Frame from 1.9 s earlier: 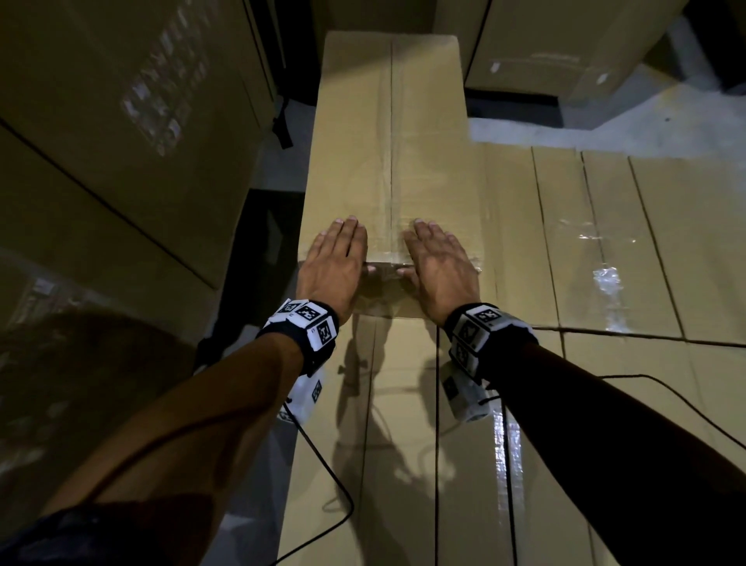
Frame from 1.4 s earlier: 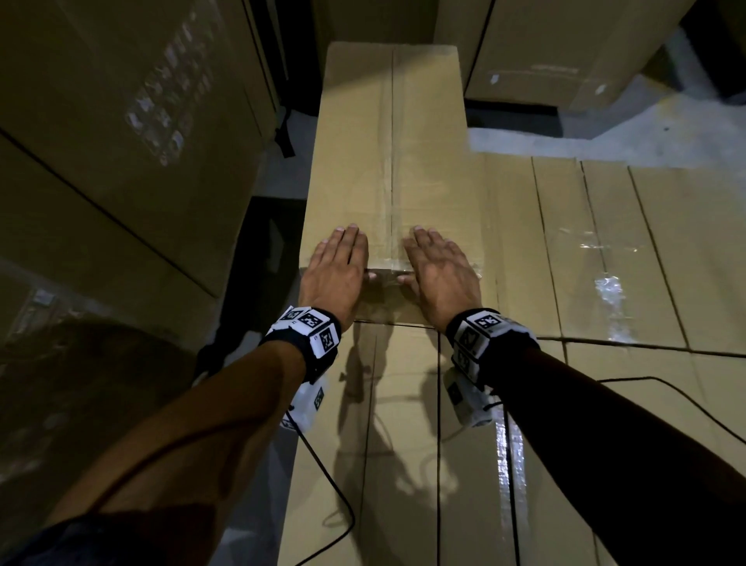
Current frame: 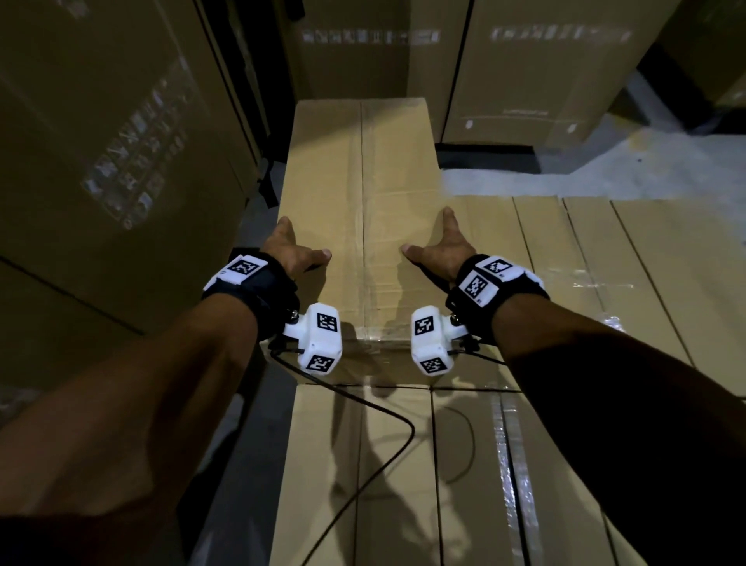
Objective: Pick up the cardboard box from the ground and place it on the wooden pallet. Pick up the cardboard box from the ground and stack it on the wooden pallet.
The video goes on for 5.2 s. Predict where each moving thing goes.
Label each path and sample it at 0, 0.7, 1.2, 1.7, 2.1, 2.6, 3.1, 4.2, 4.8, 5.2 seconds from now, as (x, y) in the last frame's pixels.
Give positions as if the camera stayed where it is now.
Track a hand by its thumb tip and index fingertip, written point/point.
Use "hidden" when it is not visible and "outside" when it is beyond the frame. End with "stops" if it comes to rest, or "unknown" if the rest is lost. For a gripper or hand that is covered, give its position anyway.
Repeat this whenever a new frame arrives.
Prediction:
left hand: (327, 247)/(279, 217) (331, 255)/(282, 229) (324, 383)/(302, 345) outside unknown
right hand: (404, 244)/(451, 207) (407, 249)/(453, 214) (415, 380)/(431, 334) outside unknown

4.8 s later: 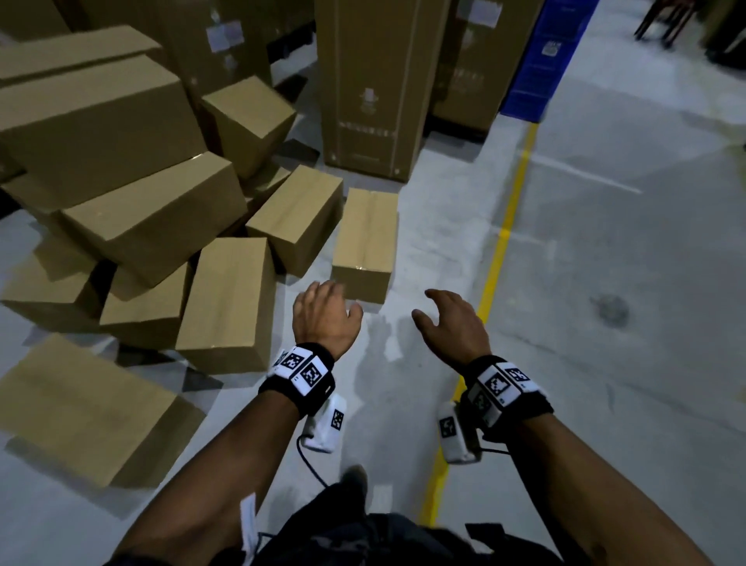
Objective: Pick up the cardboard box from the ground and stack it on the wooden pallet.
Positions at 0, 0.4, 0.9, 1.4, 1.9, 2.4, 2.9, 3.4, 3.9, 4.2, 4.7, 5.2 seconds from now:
brown taped cardboard box: (366, 242) (366, 242) (366, 242) (366, 242) (366, 242) (367, 244) (368, 241) (388, 185) (461, 101) (502, 99) (553, 123) (542, 196)
left hand: (354, 307)/(340, 290) (371, 201)/(359, 190) (367, 137)/(356, 137) (359, 134)/(352, 135) (355, 202)/(343, 198) (359, 223)/(345, 213) (361, 222)/(347, 210) (375, 165)/(359, 147) (445, 67)/(430, 39) (484, 63)/(470, 34) (534, 75)/(542, 43) (530, 127)/(564, 101)
right hand: (416, 315)/(428, 294) (417, 212)/(427, 201) (406, 138)/(414, 135) (393, 136)/(406, 138) (387, 205)/(400, 207) (377, 222)/(394, 217) (380, 223)/(398, 214) (402, 165)/(425, 155) (479, 71)/(519, 59) (520, 73)/(566, 58) (556, 90)/(614, 82) (526, 147)/(572, 158)

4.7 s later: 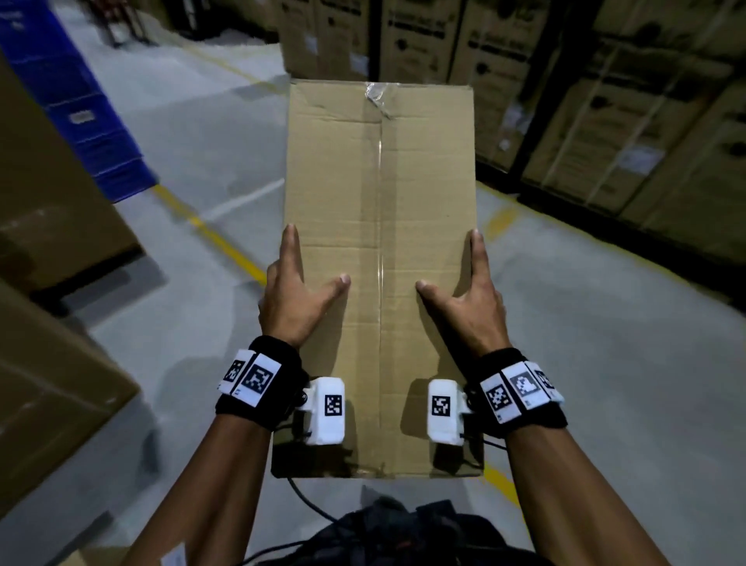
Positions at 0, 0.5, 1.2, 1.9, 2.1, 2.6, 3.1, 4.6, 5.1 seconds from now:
brown taped cardboard box: (380, 274) (538, 389) outside hidden hidden hidden hidden hidden hidden
left hand: (345, 273)/(286, 223) (497, 367)/(459, 288) outside unknown
right hand: (426, 280)/(486, 228) (598, 430)/(722, 416) unknown

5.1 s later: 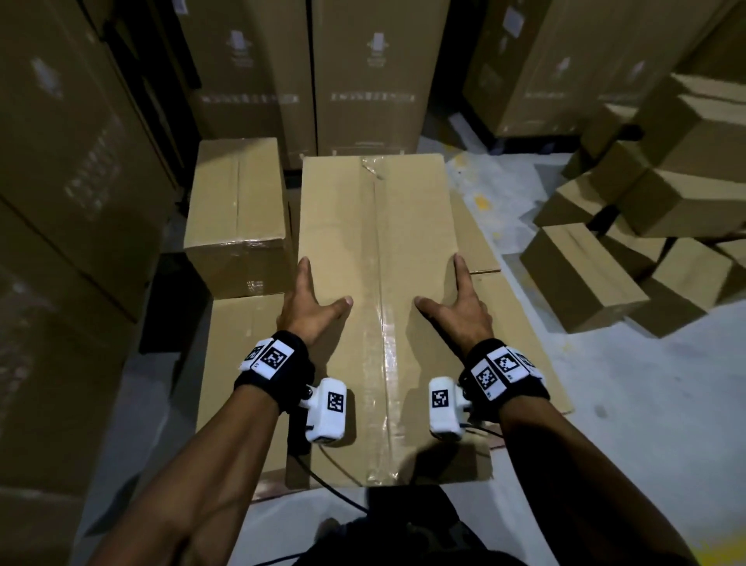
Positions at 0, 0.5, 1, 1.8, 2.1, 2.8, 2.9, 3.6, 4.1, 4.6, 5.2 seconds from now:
brown taped cardboard box: (380, 306) (375, 305) (361, 268) (344, 248) (339, 243) (337, 245) (337, 245) (335, 249) (334, 253) (328, 228) (323, 203)
left hand: (348, 297)/(300, 257) (347, 292)/(304, 255) (335, 263)/(298, 238) (323, 250)/(292, 231) (317, 246)/(289, 230) (302, 251)/(289, 238) (284, 255)/(281, 251) (270, 256)/(269, 224) (272, 254)/(266, 219) (275, 255)/(278, 219) (274, 254)/(275, 218)
right hand: (422, 295)/(465, 253) (412, 291)/(453, 256) (389, 259)/(421, 233) (366, 242)/(390, 222) (360, 236)/(382, 217) (358, 241)/(378, 221) (355, 252)/(373, 230) (322, 333)/(335, 293) (330, 334)/(335, 290) (326, 306)/(330, 265) (318, 263)/(322, 228)

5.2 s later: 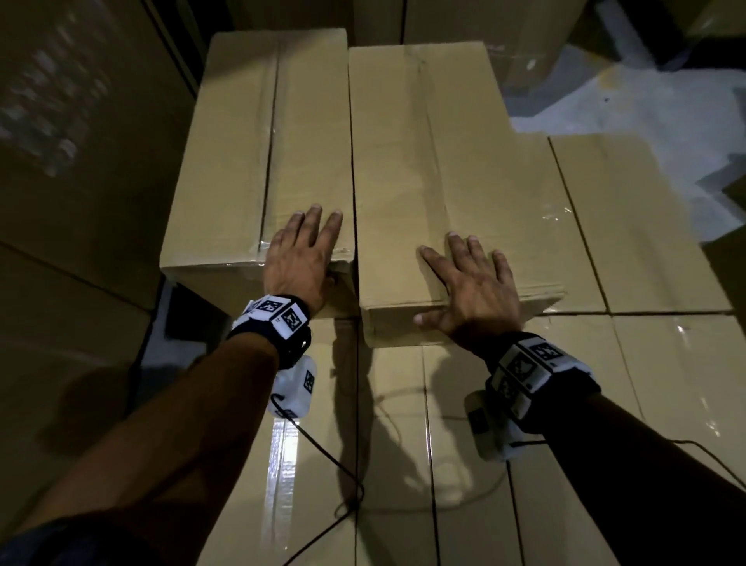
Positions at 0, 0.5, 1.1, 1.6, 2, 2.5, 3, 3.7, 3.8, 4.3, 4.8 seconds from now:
brown taped cardboard box: (437, 184) (435, 167) (430, 167) (427, 175) (433, 173) (430, 175) (427, 166) (424, 168) (426, 165) (432, 159) (432, 154)
left hand: (328, 275)/(333, 207) (325, 277)/(332, 207) (345, 246)/(330, 205) (396, 197)/(346, 175) (412, 189)/(348, 166) (412, 177)/(344, 155) (407, 172)/(343, 146) (384, 204)/(352, 176) (384, 217)/(354, 187) (364, 274)/(357, 219) (354, 264)/(351, 217)
right hand: (413, 314)/(426, 240) (410, 287)/(420, 216) (446, 227)/(469, 184) (472, 176)/(530, 162) (479, 175)/(531, 161) (478, 173)/(528, 160) (477, 166)/(522, 155) (464, 190)/(502, 152) (460, 200)/(488, 163) (434, 272)/(445, 216) (431, 263)/(439, 211)

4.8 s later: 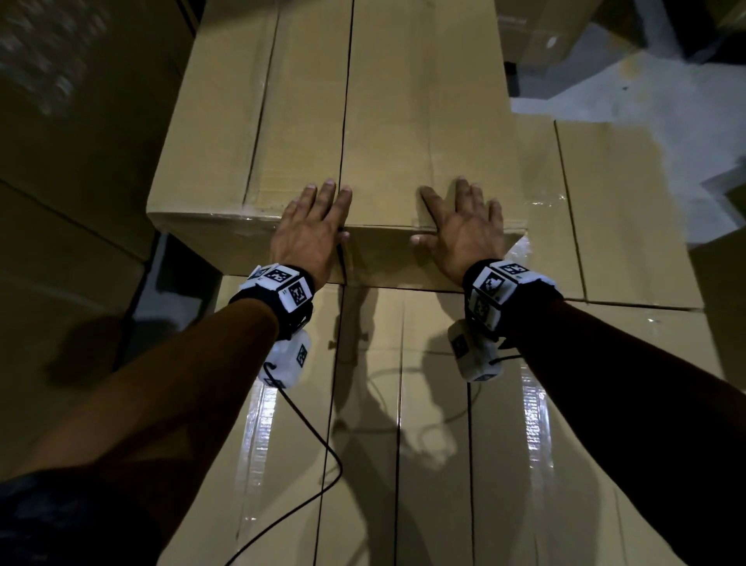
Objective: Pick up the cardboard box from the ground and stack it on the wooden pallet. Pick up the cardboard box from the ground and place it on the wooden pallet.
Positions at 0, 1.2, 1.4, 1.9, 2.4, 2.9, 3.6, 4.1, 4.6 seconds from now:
brown taped cardboard box: (431, 126) (421, 141) (421, 141) (421, 141) (421, 141) hidden hidden hidden hidden
left hand: (340, 228)/(341, 180) (339, 332)/(334, 283) (340, 448)/(332, 400) outside unknown
right hand: (414, 233)/(428, 183) (437, 352)/(448, 313) (455, 497)/(474, 445) outside unknown

